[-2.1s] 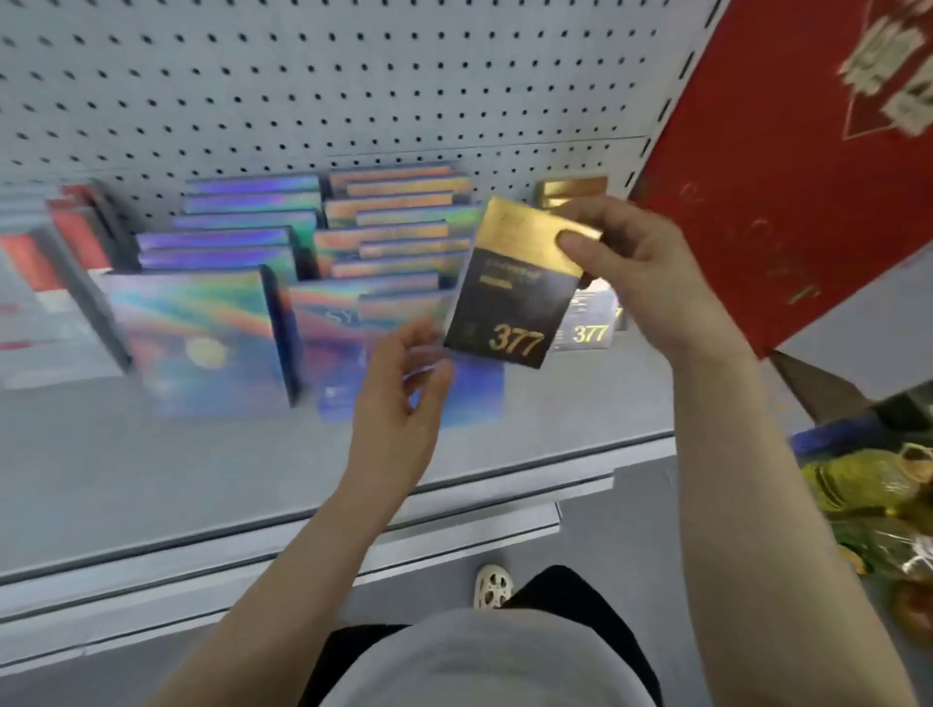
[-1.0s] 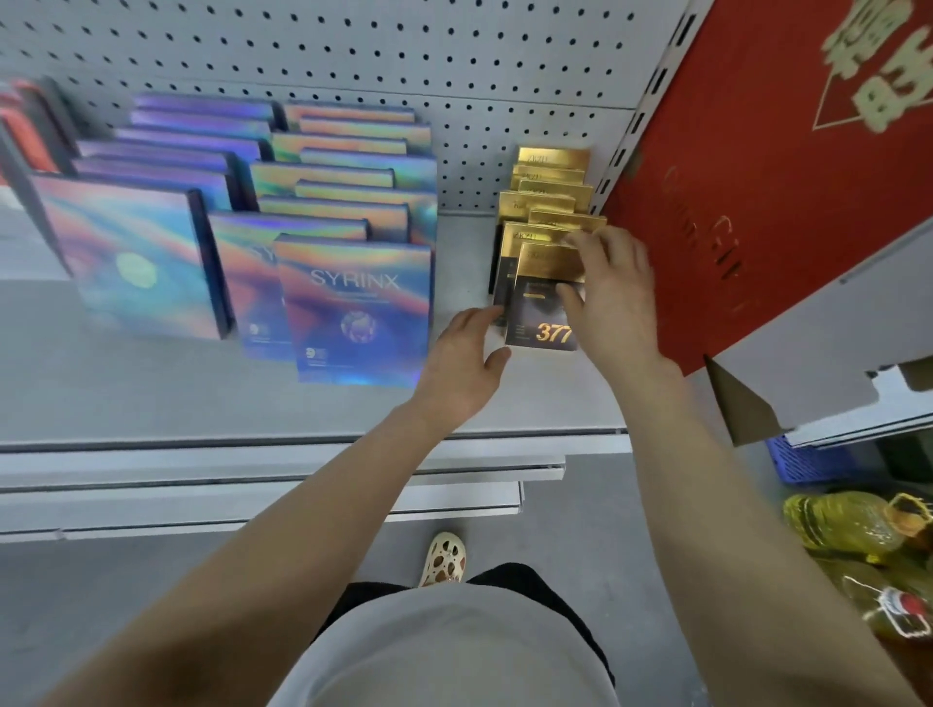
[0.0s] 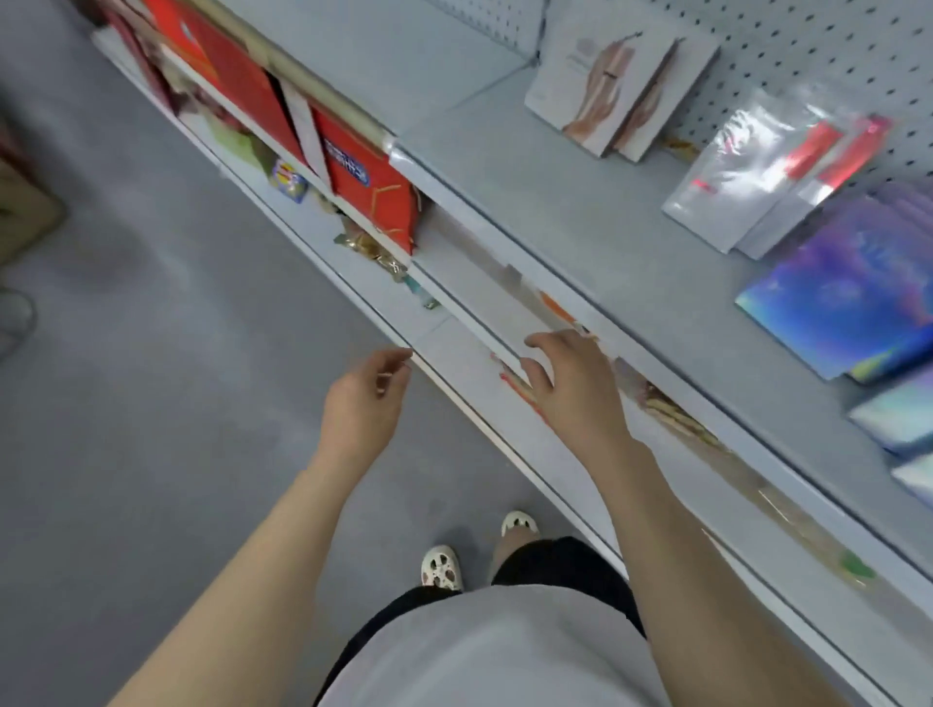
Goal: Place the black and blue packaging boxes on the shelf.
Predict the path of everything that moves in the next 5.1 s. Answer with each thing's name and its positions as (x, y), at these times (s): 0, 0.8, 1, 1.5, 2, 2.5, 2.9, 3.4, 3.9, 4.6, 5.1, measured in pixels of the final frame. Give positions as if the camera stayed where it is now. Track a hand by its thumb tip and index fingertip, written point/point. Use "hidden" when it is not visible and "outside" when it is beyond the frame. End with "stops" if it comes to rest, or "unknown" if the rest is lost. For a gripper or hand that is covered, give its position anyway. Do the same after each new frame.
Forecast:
black and gold 377 box: hidden outside outside outside outside outside outside outside outside outside (213, 131)
white box with red corner: hidden outside outside outside outside outside outside outside outside outside (323, 113)
left hand: (403, 371)/(411, 359) (229, 104)/(232, 97) (205, 56)/(209, 50) outside outside outside outside outside outside outside (292, 32)/(288, 49)
right hand: (530, 359)/(530, 345) (330, 51)/(331, 41) (310, 28)/(314, 19) outside outside outside outside outside outside (193, 0)/(203, 12) (219, 149)/(235, 168)

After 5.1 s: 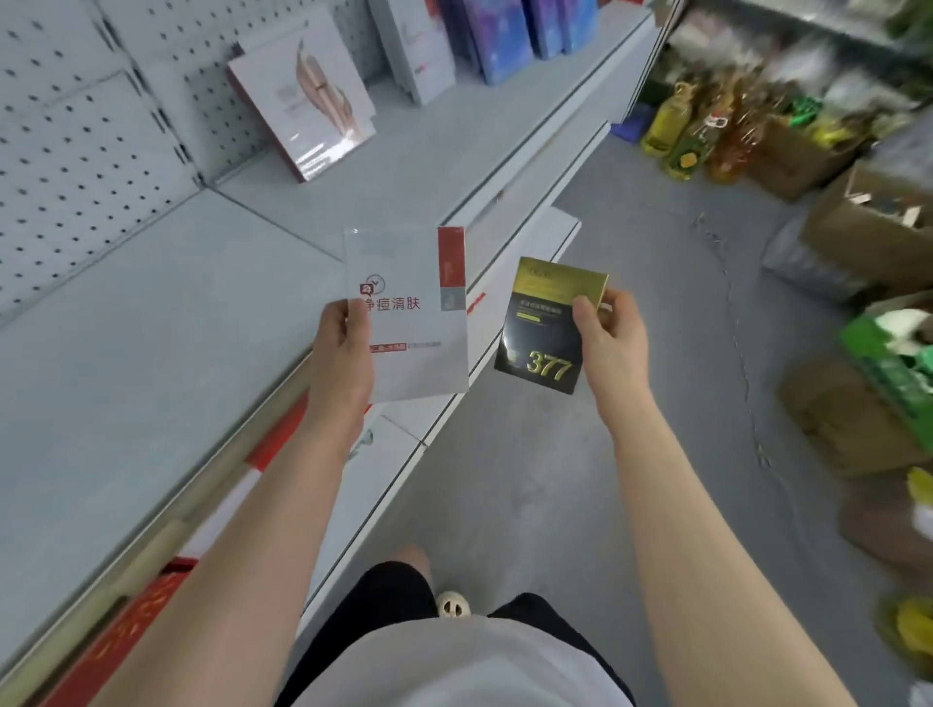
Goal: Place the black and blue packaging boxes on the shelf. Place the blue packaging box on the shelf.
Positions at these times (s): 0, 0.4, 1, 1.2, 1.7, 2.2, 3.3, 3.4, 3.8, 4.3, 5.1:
black and gold 377 box: (551, 325) (605, 156) (675, 37) (671, 2) outside outside outside outside outside outside hidden
white box with red corner: (407, 312) (484, 158) (593, 32) (598, 10) outside outside outside (500, 6) (458, 19) (467, 11) (503, 60)
left hand: (356, 295)/(373, 308) (448, 141)/(456, 154) (571, 23)/(571, 32) (574, 3)/(576, 14) outside outside (503, 50)/(481, 53) (488, 66)/(462, 65) (455, 77)/(422, 70) (458, 67)/(430, 64) (511, 334)/(493, 336)
right hand: (579, 303)/(582, 296) (624, 150)/(627, 152) (682, 35)/(683, 34) outside outside outside outside outside (450, 16)/outside (453, 10)/outside (463, 248)/(441, 253)

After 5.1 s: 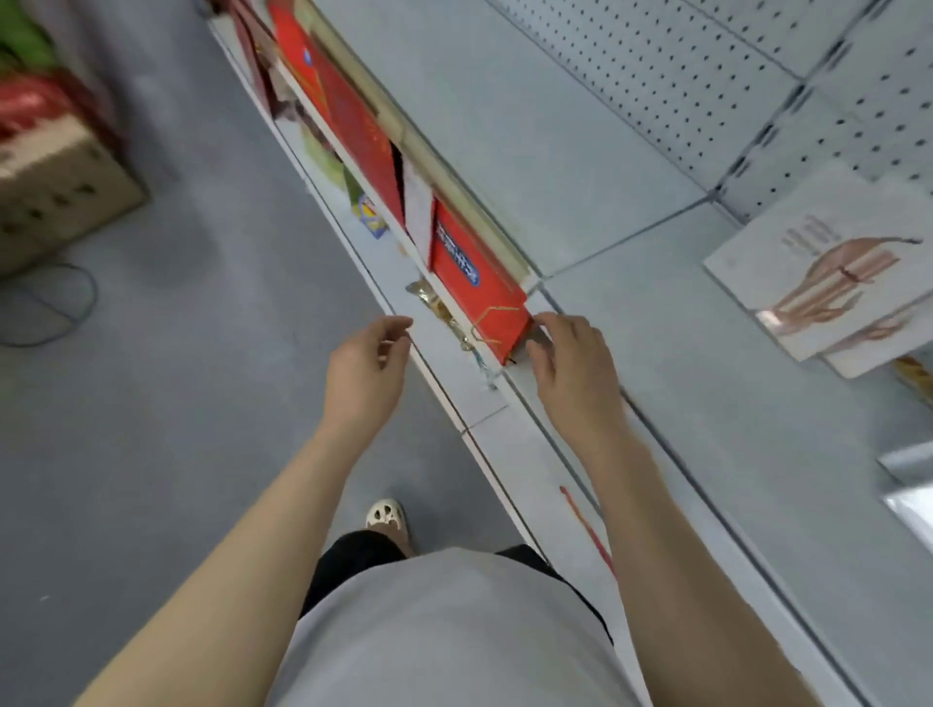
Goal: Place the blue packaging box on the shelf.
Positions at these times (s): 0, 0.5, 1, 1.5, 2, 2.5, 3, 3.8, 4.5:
blue holographic SYRINX box: hidden outside outside outside outside outside outside outside (339, 82)
blue holographic SYRINX box: hidden outside outside outside outside outside outside outside (374, 18)
left hand: (403, 341)/(412, 325) (256, 135)/(265, 124) outside outside outside outside outside outside outside
right hand: (536, 344)/(540, 322) (377, 132)/(383, 118) outside outside outside outside outside outside (315, 87)/(317, 89)

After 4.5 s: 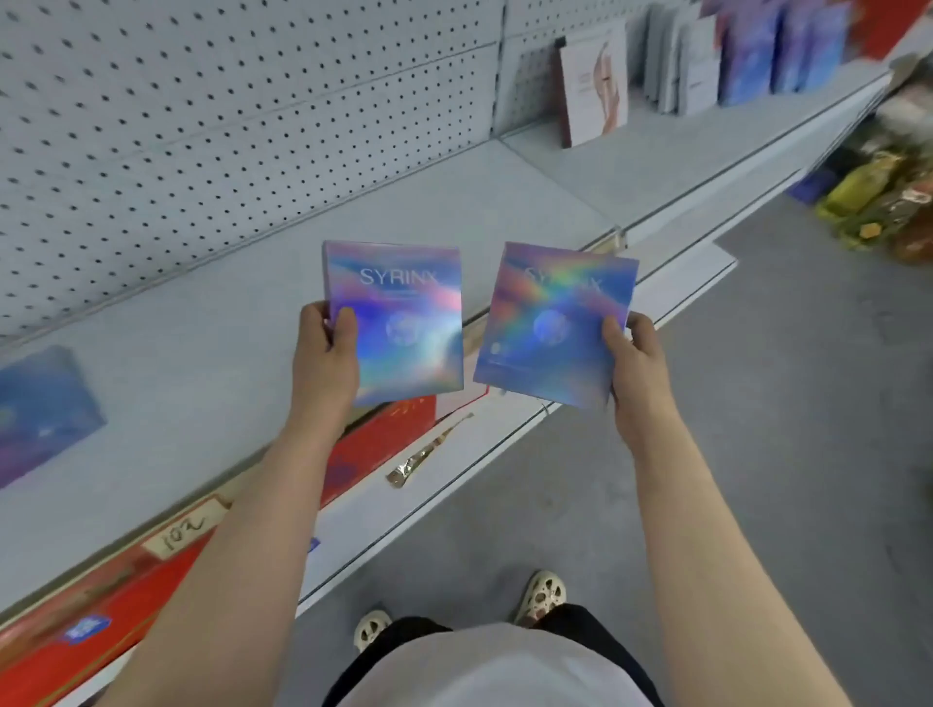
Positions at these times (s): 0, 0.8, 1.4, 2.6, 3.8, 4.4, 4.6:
blue holographic SYRINX box: (554, 325) (854, 219) (871, 96) (765, 53) (766, 29) hidden hidden
blue holographic SYRINX box: (395, 324) (734, 190) (769, 94) (779, 65) (774, 70) (776, 78) (776, 78)
left hand: (346, 313)/(345, 318) (719, 163)/(708, 172) (756, 73)/(744, 85) (773, 55)/(764, 66) (768, 96)/(746, 78) (765, 151)/(752, 145) (747, 223)/(732, 218)
right hand: (606, 324)/(604, 323) (906, 218)/(904, 218) (909, 90)/(909, 91) (791, 20)/(784, 3) (783, 55)/(776, 28) (754, 108)/(737, 105) (731, 167)/(708, 170)

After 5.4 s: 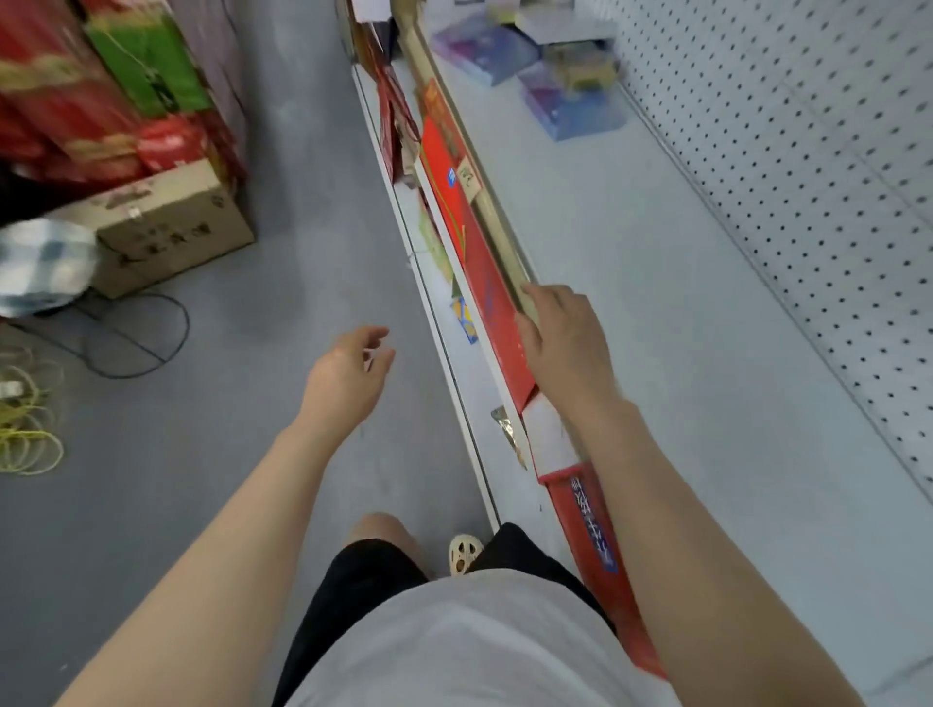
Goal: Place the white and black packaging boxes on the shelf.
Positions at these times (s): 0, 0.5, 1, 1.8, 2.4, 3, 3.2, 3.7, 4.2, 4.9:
black and gold 377 box: (580, 66) (580, 66) (575, 57) (589, 96) (582, 93) (566, 178) (563, 283) outside outside hidden
white box with red corner: (564, 23) (564, 23) (564, 23) (554, 42) (564, 92) (571, 121) (578, 216) (682, 550) outside hidden
left hand: (388, 350)/(386, 333) (407, 99)/(411, 86) (485, 29)/(496, 19) (528, 54)/(543, 48) (549, 71)/(550, 74) (558, 66)/(558, 81) (576, 159)/(569, 171) (709, 491)/(698, 509) outside unknown
right hand: (526, 314)/(529, 294) (533, 110)/(553, 93) (550, 62)/(601, 67) (566, 103)/(625, 119) (565, 115)/(582, 121) (584, 199)/(598, 219) (569, 310)/(584, 340) outside outside unknown

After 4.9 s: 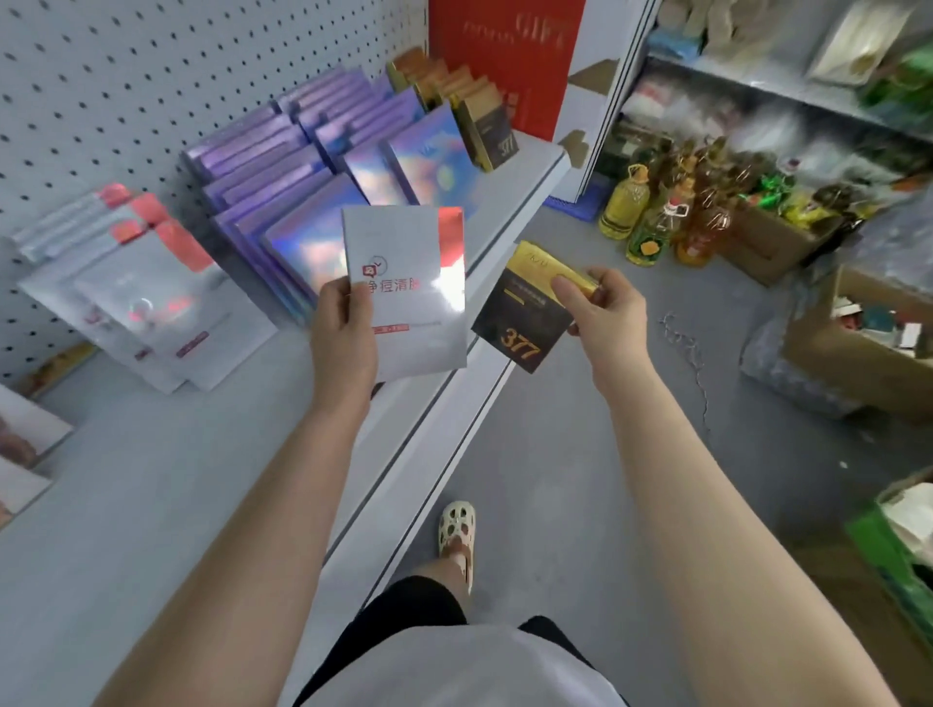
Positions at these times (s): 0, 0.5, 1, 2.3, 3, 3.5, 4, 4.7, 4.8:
black and gold 377 box: (534, 306) (544, 137) (516, 108) (507, 112) hidden hidden hidden hidden hidden
white box with red corner: (405, 292) (435, 126) (461, 108) (321, 296) (172, 323) (167, 327) (155, 356) hidden hidden
left hand: (361, 282)/(372, 288) (393, 128)/(400, 136) (420, 138)/(440, 141) (301, 366)/(271, 364) (196, 390)/(140, 390) (189, 402)/(144, 397) outside unknown
right hand: (557, 278)/(569, 277) (553, 121)/(561, 111) (506, 121)/(483, 98) (278, 249)/(267, 245) (181, 301)/(131, 264) (183, 298)/(129, 259) (91, 599)/(62, 597) outside unknown

